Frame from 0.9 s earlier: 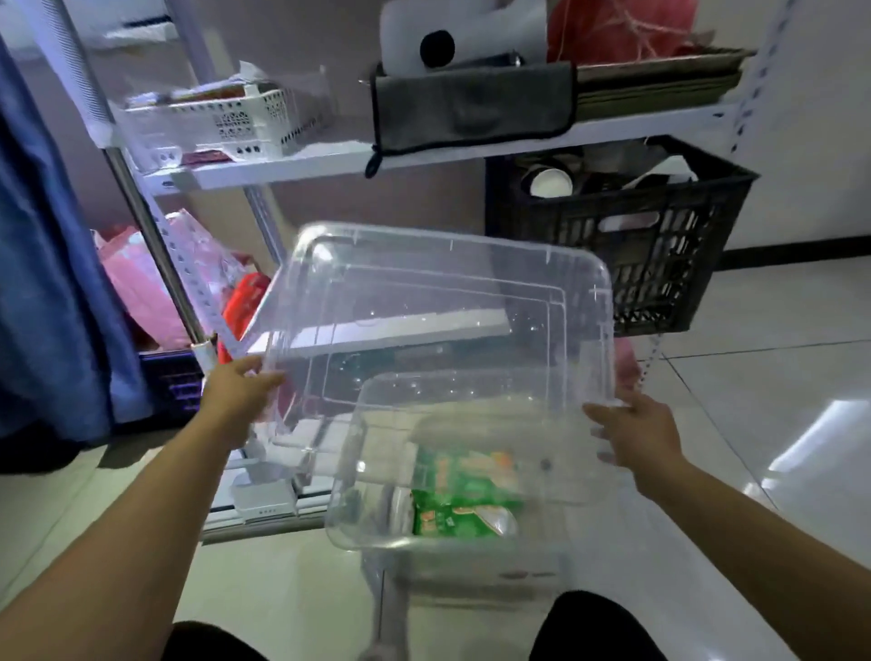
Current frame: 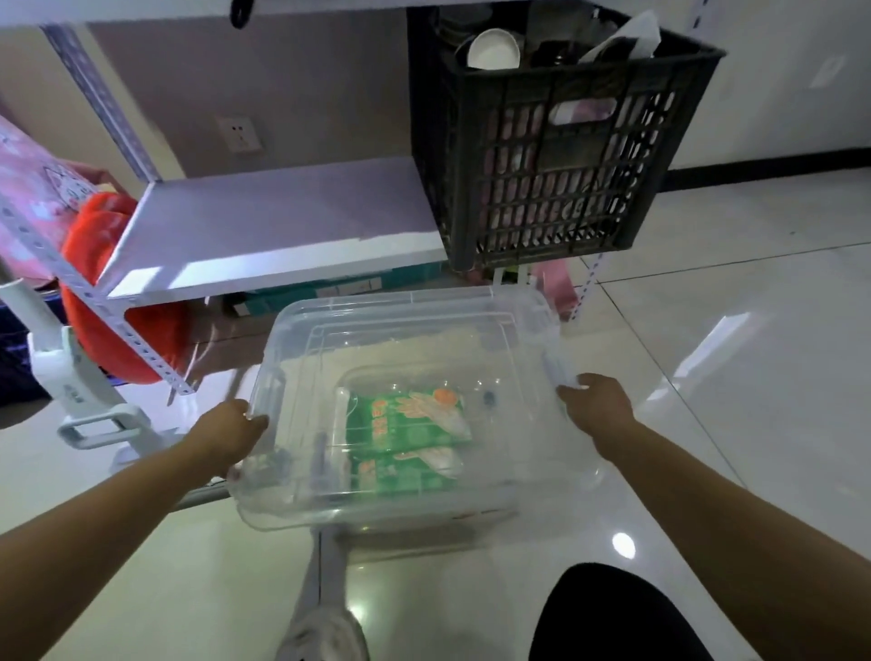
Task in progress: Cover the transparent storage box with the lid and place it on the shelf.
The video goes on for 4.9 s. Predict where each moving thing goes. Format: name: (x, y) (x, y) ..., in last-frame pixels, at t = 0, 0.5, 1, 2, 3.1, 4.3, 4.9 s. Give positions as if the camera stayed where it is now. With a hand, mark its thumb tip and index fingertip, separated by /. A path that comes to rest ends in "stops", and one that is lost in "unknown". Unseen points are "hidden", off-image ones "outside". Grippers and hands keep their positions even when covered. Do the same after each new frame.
clear plastic lid: (415, 402) (425, 412) (440, 431) (441, 430) (411, 433) (426, 433) (419, 411)
transparent storage box: (419, 429) (419, 429) (419, 429) (419, 429) (419, 429) (419, 429) (393, 511)
left hand: (264, 416)/(251, 420) (272, 460)/(264, 458) (302, 448)/(276, 465) (287, 445)/(270, 447) (432, 448)/(426, 398) (250, 505)/(228, 471) (240, 518)/(256, 500)
right hand: (559, 390)/(572, 396) (569, 407)/(574, 409) (451, 434)/(461, 371) (353, 477)/(359, 423) (595, 327)/(587, 351) (631, 451)/(611, 451) (599, 432)/(590, 417)

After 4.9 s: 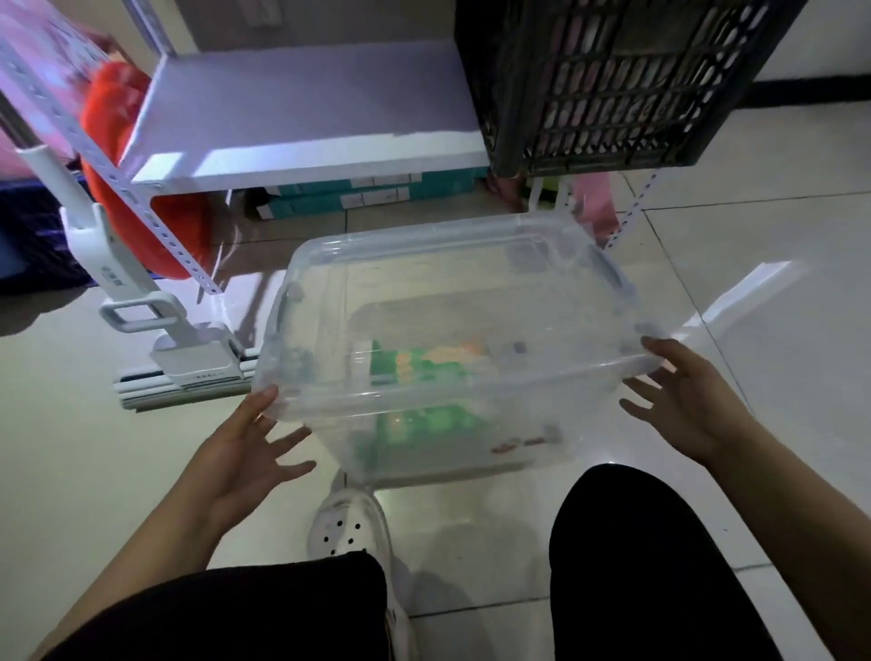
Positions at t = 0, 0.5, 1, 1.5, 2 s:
clear plastic lid: (456, 313) (373, 199) outside outside outside
transparent storage box: (456, 382) (378, 313) (296, 120) (261, 59) (264, 41)
left hand: (279, 397)/(293, 384) (64, 320)/(115, 307) outside (28, 45)/(32, 27) (73, 71)/outside
right hand: (639, 347)/(631, 333) (640, 233)/(621, 221) (564, 34)/(552, 35) (462, 5)/outside (453, 34)/outside

